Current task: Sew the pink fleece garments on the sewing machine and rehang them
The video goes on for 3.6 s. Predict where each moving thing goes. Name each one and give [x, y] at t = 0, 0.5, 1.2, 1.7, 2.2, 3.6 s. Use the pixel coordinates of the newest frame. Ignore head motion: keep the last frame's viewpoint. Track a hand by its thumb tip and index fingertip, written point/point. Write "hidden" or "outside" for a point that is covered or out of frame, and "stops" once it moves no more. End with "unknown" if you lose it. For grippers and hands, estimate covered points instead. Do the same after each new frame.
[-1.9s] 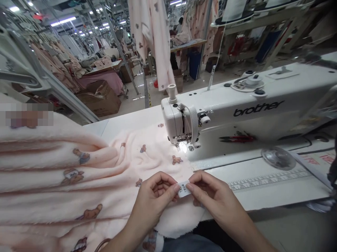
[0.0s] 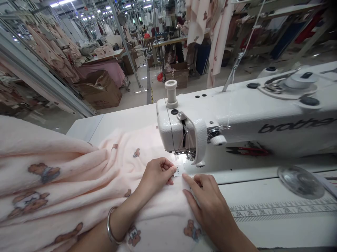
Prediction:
pink bear-print fleece garment: [90, 189] [89, 187] [88, 183] [90, 183] [91, 175] [93, 171]
small white printed label: [178, 171] [177, 170] [179, 172] [179, 172] [174, 163] [177, 157]
left hand: [177, 168]/[173, 171] [172, 172]/[172, 168] [173, 202]/[180, 178] [174, 201]/[182, 178] [167, 190]/[175, 168] [169, 178]/[172, 160]
right hand: [190, 188]/[184, 174] [189, 189]/[184, 175] [189, 189]/[184, 176] [193, 183]/[186, 174] [198, 167]/[182, 159] [194, 179]/[181, 164]

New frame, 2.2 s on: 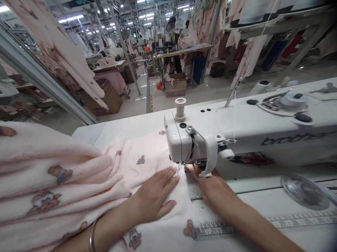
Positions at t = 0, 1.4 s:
left hand: [173, 202]/[180, 178] [174, 188]/[177, 170]
right hand: [203, 177]/[186, 168] [200, 189]/[185, 174]

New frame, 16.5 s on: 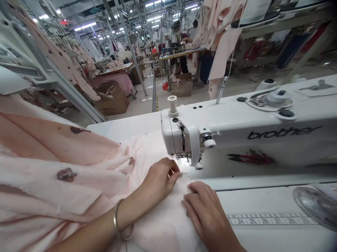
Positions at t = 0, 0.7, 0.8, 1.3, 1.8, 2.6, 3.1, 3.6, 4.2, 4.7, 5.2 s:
pink bear-print fleece garment: [90, 178] [103, 180] [103, 180] [101, 181] [101, 179] [102, 177] [103, 176] [101, 173] [102, 173] [103, 172] [104, 170]
small white printed label: [182, 176] [183, 178] [182, 178] [182, 178] [182, 179] [182, 180] [182, 179] [175, 168] [175, 166] [176, 166] [178, 161]
left hand: [177, 174]/[177, 178] [179, 176]/[177, 180] [179, 175]/[177, 179] [177, 176]/[177, 178] [176, 207]/[183, 185] [174, 205]/[184, 185] [174, 206]/[184, 186] [169, 193]/[177, 174] [170, 190]/[178, 172] [170, 188]/[177, 172] [170, 179]/[176, 165]
right hand: [192, 200]/[188, 203] [190, 199]/[187, 184] [190, 198]/[187, 184] [190, 198]/[186, 184] [191, 198]/[187, 185] [191, 197]/[187, 185] [196, 187]/[190, 179] [191, 175]/[182, 165] [194, 181]/[180, 167] [195, 182]/[181, 168] [201, 186]/[182, 170]

